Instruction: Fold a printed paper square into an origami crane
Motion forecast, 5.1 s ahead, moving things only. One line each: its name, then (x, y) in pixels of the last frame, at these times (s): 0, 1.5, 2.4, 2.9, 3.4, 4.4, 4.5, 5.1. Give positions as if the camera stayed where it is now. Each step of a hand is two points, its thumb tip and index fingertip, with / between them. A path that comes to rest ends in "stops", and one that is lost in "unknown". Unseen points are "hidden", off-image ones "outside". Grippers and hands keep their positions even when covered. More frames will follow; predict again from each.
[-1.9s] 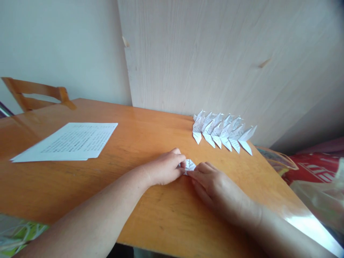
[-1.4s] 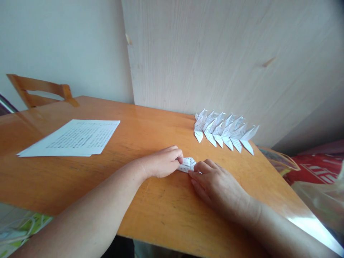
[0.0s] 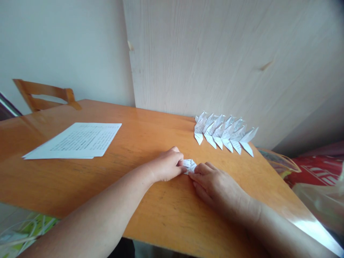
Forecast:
partly folded printed paper crane: (188, 167) (193, 171) (186, 179) (185, 178) (184, 178) (183, 175) (183, 175) (185, 172)
left hand: (186, 171)/(180, 169) (182, 167)/(183, 171) (188, 171)/(194, 168) (180, 173)/(187, 174) (181, 173)/(186, 172) (176, 176)/(180, 179) (178, 178)/(180, 180) (180, 182)/(181, 177)
right hand: (196, 183)/(193, 185) (207, 174)/(197, 159) (203, 182)/(191, 181) (196, 185)/(190, 183) (195, 186)/(189, 186) (191, 184)/(187, 182) (191, 183)/(187, 183) (191, 179)/(187, 183)

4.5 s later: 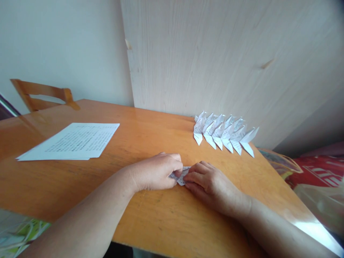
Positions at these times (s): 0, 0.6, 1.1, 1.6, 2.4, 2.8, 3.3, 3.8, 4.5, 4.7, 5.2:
left hand: (176, 180)/(178, 182) (178, 184)/(179, 179) (178, 174)/(176, 179) (179, 173)/(176, 180) (172, 174)/(175, 179) (179, 177)/(173, 179) (178, 177)/(173, 178) (178, 177)/(173, 178) (178, 175)/(174, 176) (178, 175)/(175, 173) (179, 176)/(180, 173)
right hand: (189, 185)/(185, 185) (189, 181)/(185, 185) (189, 175)/(191, 180) (189, 175)/(192, 181) (189, 175)/(192, 181) (189, 174)/(193, 180) (192, 172)/(192, 177) (189, 175)/(193, 178) stops

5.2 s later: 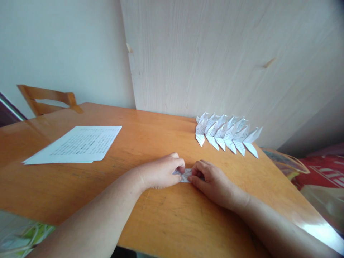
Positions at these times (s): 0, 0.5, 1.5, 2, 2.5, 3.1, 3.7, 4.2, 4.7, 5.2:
left hand: (182, 178)/(183, 175) (183, 178)/(182, 176) (184, 180)/(182, 176) (180, 181)/(183, 176) (178, 183)/(183, 177) (176, 182)/(184, 177) (182, 180)/(182, 176) stops
right hand: (192, 178)/(195, 179) (192, 178)/(195, 178) (187, 178)/(193, 178) (187, 180)/(192, 178) (186, 179)/(193, 176) (188, 178)/(195, 177) (189, 178)/(194, 176) (192, 181)/(195, 176) (194, 182)/(199, 176) (202, 182)/(202, 176)

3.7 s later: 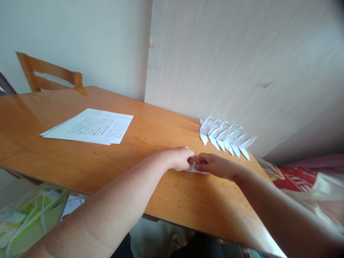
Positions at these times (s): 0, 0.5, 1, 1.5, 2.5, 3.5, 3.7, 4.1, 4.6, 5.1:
partly folded printed paper crane: (193, 168) (194, 167) (195, 167) (197, 167) (191, 166) (198, 151) (203, 150) (208, 156) stops
left hand: (191, 170)/(190, 167) (192, 170)/(190, 166) (191, 170)/(191, 167) (191, 169)/(191, 167) (192, 169)/(190, 164) (205, 154)/(198, 147) (210, 151)/(200, 146) (211, 147)/(208, 154) (214, 153)/(211, 161) (219, 157)/(217, 162)
right hand: (196, 169)/(200, 168) (198, 172)/(201, 168) (200, 173)/(204, 169) (206, 173)/(207, 169) (198, 165)/(195, 161) (220, 146)/(217, 146) (213, 148)/(205, 153) (214, 150)/(211, 158) (214, 151)/(213, 160) (219, 148)/(217, 159)

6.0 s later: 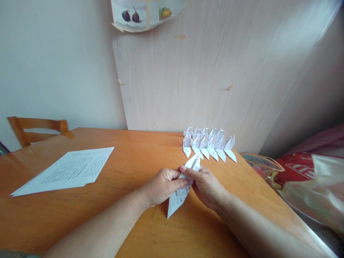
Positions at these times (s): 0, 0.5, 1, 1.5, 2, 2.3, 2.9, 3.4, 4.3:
partly folded printed paper crane: (184, 184) (183, 184) (179, 172) (177, 178) (176, 175) (178, 175) (179, 173) stops
left hand: (194, 182)/(191, 189) (192, 183)/(185, 190) (184, 170)/(187, 173) (181, 168)/(182, 170) stops
right hand: (183, 169)/(183, 173) (192, 158)/(184, 164) (190, 159)/(186, 174) (179, 173)/(183, 183) (178, 174)/(184, 185) (182, 169)/(186, 176) (183, 168)/(187, 175) (183, 169)/(189, 171) (185, 167)/(189, 170)

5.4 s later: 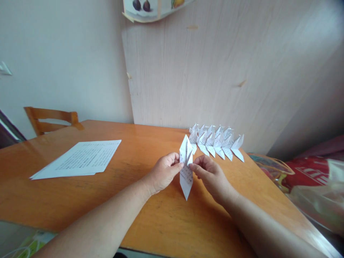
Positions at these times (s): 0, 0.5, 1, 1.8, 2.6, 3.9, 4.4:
left hand: (187, 164)/(186, 163) (186, 165)/(182, 158) (186, 166)/(183, 165) (185, 167)/(182, 167) (189, 169)/(186, 169) (191, 170)/(192, 170) (185, 167)/(187, 168)
right hand: (191, 164)/(195, 167) (189, 164)/(195, 167) (189, 165)/(195, 169) (192, 168)/(194, 171) (190, 168)/(193, 173) (192, 164)/(193, 173) (191, 167)/(189, 172)

